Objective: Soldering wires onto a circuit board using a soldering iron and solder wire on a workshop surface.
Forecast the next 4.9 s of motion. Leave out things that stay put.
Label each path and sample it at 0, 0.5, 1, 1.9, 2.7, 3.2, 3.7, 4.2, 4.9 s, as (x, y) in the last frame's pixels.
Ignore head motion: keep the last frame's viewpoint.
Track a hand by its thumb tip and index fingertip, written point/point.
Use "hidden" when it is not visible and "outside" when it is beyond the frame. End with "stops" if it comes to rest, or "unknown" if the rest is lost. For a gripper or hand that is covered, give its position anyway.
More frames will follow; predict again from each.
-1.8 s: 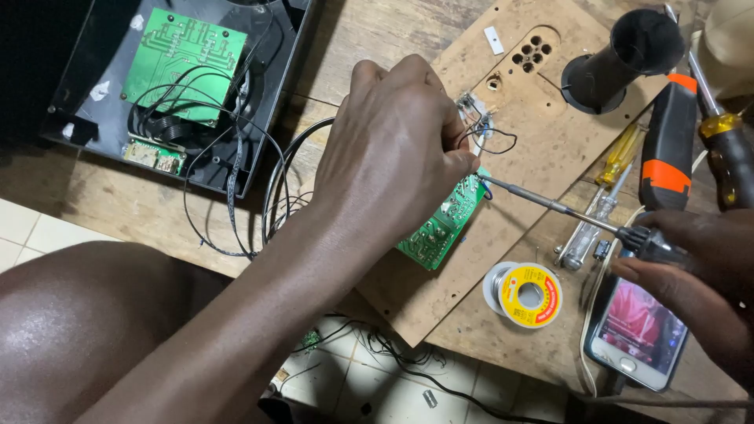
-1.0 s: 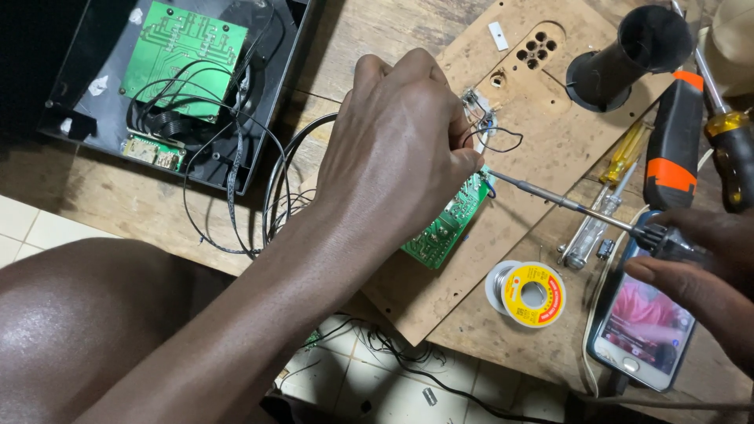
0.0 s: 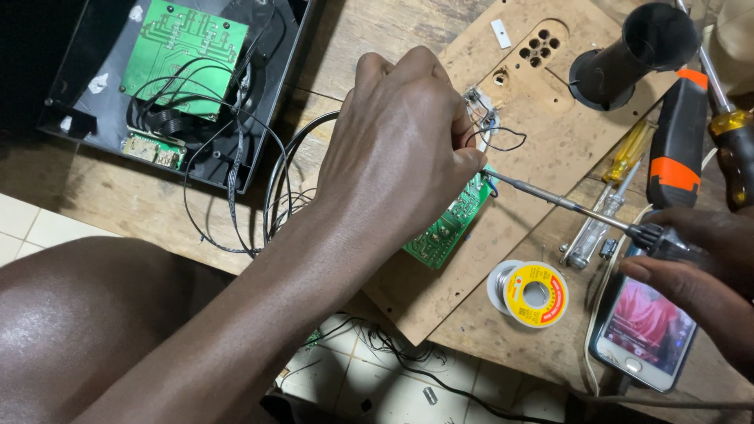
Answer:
right hand: (623, 253)/(624, 262) (626, 253)/(625, 256) (624, 268)/(654, 220) (638, 254)/(621, 259) (632, 258)/(611, 291) (619, 270)/(639, 239) (621, 273)/(642, 230) (632, 273)/(642, 232) (626, 274)/(642, 230)

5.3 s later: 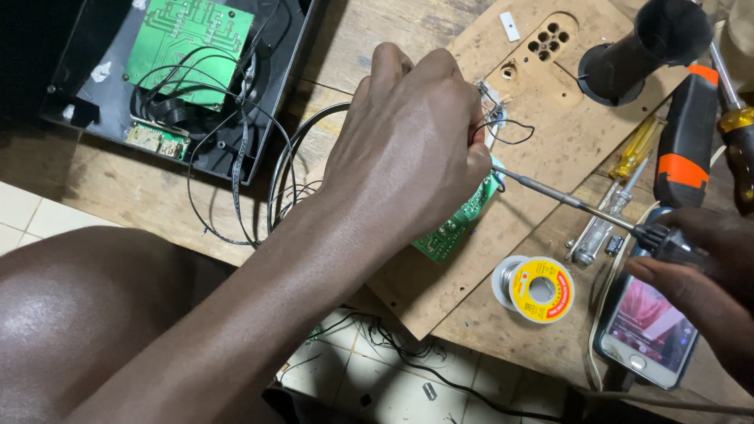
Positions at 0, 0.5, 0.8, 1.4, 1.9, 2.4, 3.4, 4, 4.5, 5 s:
left hand: (468, 139)/(462, 142) (469, 137)/(459, 145) (470, 138)/(459, 143) (470, 138)/(461, 145) (468, 138)/(461, 149) (468, 137)/(460, 149) (467, 137)/(457, 150) (462, 147)/(452, 165) (465, 157)/(450, 162) (470, 143)/(460, 153)
right hand: (636, 270)/(645, 229) (636, 269)/(653, 226) (640, 276)/(656, 224) (636, 269)/(657, 216) (647, 273)/(657, 218) (644, 272)/(648, 222) (634, 262)/(639, 227) (642, 258)/(654, 220) (632, 254)/(668, 215) (634, 261)/(665, 217)

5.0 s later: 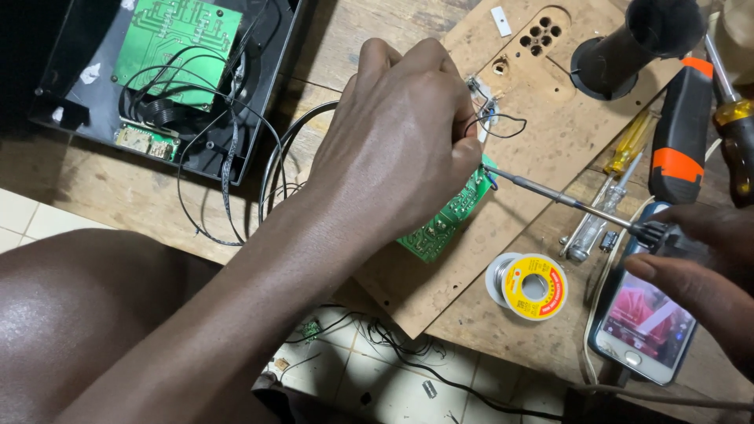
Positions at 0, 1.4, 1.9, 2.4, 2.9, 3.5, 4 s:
soldering iron: (636, 230) (635, 224) (655, 219) (646, 231) (642, 231) (634, 237) (615, 241)
left hand: (460, 140)/(450, 150) (490, 127)/(475, 138) (483, 121)/(476, 133) (477, 118)/(471, 129) (474, 118)/(470, 132) (477, 118)/(467, 125) (477, 126)/(468, 126)
right hand: (627, 257)/(659, 213) (626, 248)/(645, 236) (654, 250)/(651, 244) (649, 268)/(659, 214) (637, 259)/(652, 231) (637, 266)/(650, 227) (613, 268)/(629, 237)

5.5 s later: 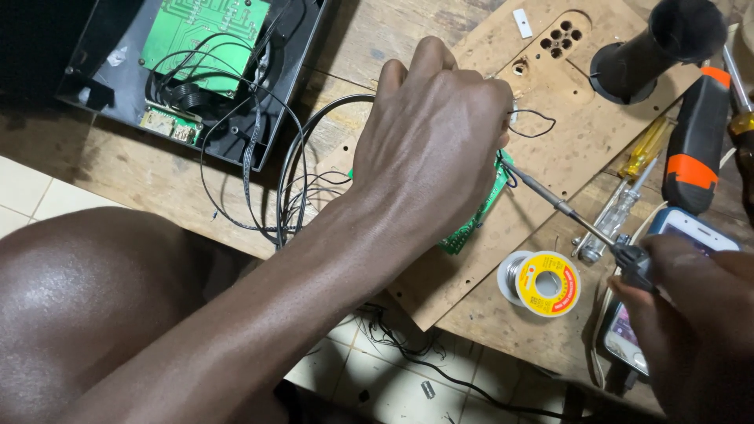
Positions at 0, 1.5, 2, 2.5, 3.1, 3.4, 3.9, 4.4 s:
soldering iron: (617, 250) hidden (743, 231) (739, 229) (736, 230) (735, 233) outside outside

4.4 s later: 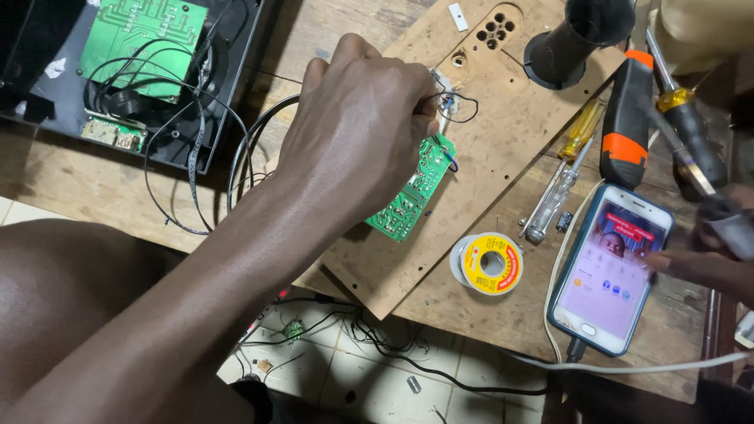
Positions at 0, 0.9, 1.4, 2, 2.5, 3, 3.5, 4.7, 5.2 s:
soldering iron: (712, 200) (718, 159) (626, 222) (584, 207) (668, 149) (519, 74) (519, 75) (526, 65) (512, 67)
short thin black wire: (469, 99) (469, 102) (470, 94) (469, 95) (484, 105) (458, 130) (467, 133) (467, 120) (461, 123)
left hand: (430, 118)/(421, 128) (422, 119)/(420, 133) (423, 115)/(421, 139) (418, 114)/(422, 122) (440, 126)/(437, 123) (428, 123)/(439, 132) (428, 125)/(420, 105) (444, 127)/(424, 113) (436, 127)/(423, 116)
right hand: (660, 264)/(700, 245) (662, 222)/(658, 179) (629, 254)/(615, 233) (579, 246)/(588, 208) (624, 200)/(645, 191) (475, 134)/(493, 113) (489, 131)/(507, 121) (490, 115)/(507, 106) (478, 121)/(493, 115)

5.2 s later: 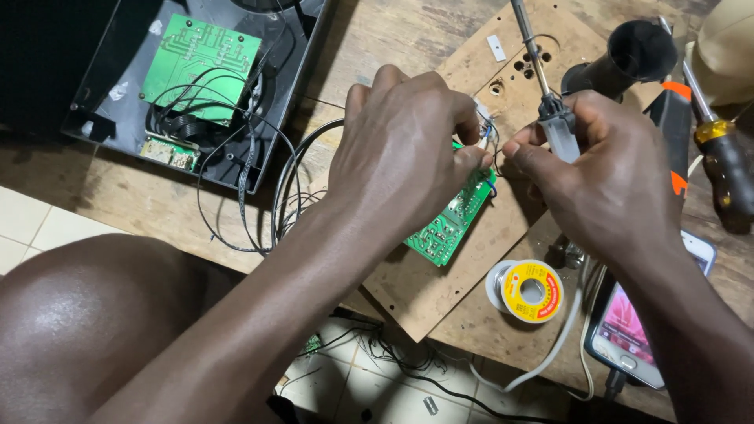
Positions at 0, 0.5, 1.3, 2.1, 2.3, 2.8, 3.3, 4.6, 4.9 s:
soldering iron: (550, 102) (574, 86) (570, 89) (553, 97) (549, 92) (652, 150) (657, 242) (638, 236) (635, 238)
short thin black wire: (498, 153) (503, 147) (499, 149) (496, 146) (493, 143) (517, 130) (514, 134) stops
left hand: (475, 157)/(462, 146) (475, 149)/(472, 148) (478, 163)/(470, 158) (471, 148)/(471, 148) (476, 151)/(472, 149) (468, 145)/(455, 147) (482, 144)/(449, 156) (475, 138)/(458, 143) (475, 137)/(459, 145)
right hand: (515, 151)/(530, 146) (527, 142)/(542, 139) (519, 146)/(536, 137) (512, 143)/(528, 139) (509, 138)/(523, 136) (610, 190)/(612, 187) (658, 268)/(632, 232) (639, 258)/(645, 240) (635, 258)/(641, 251)

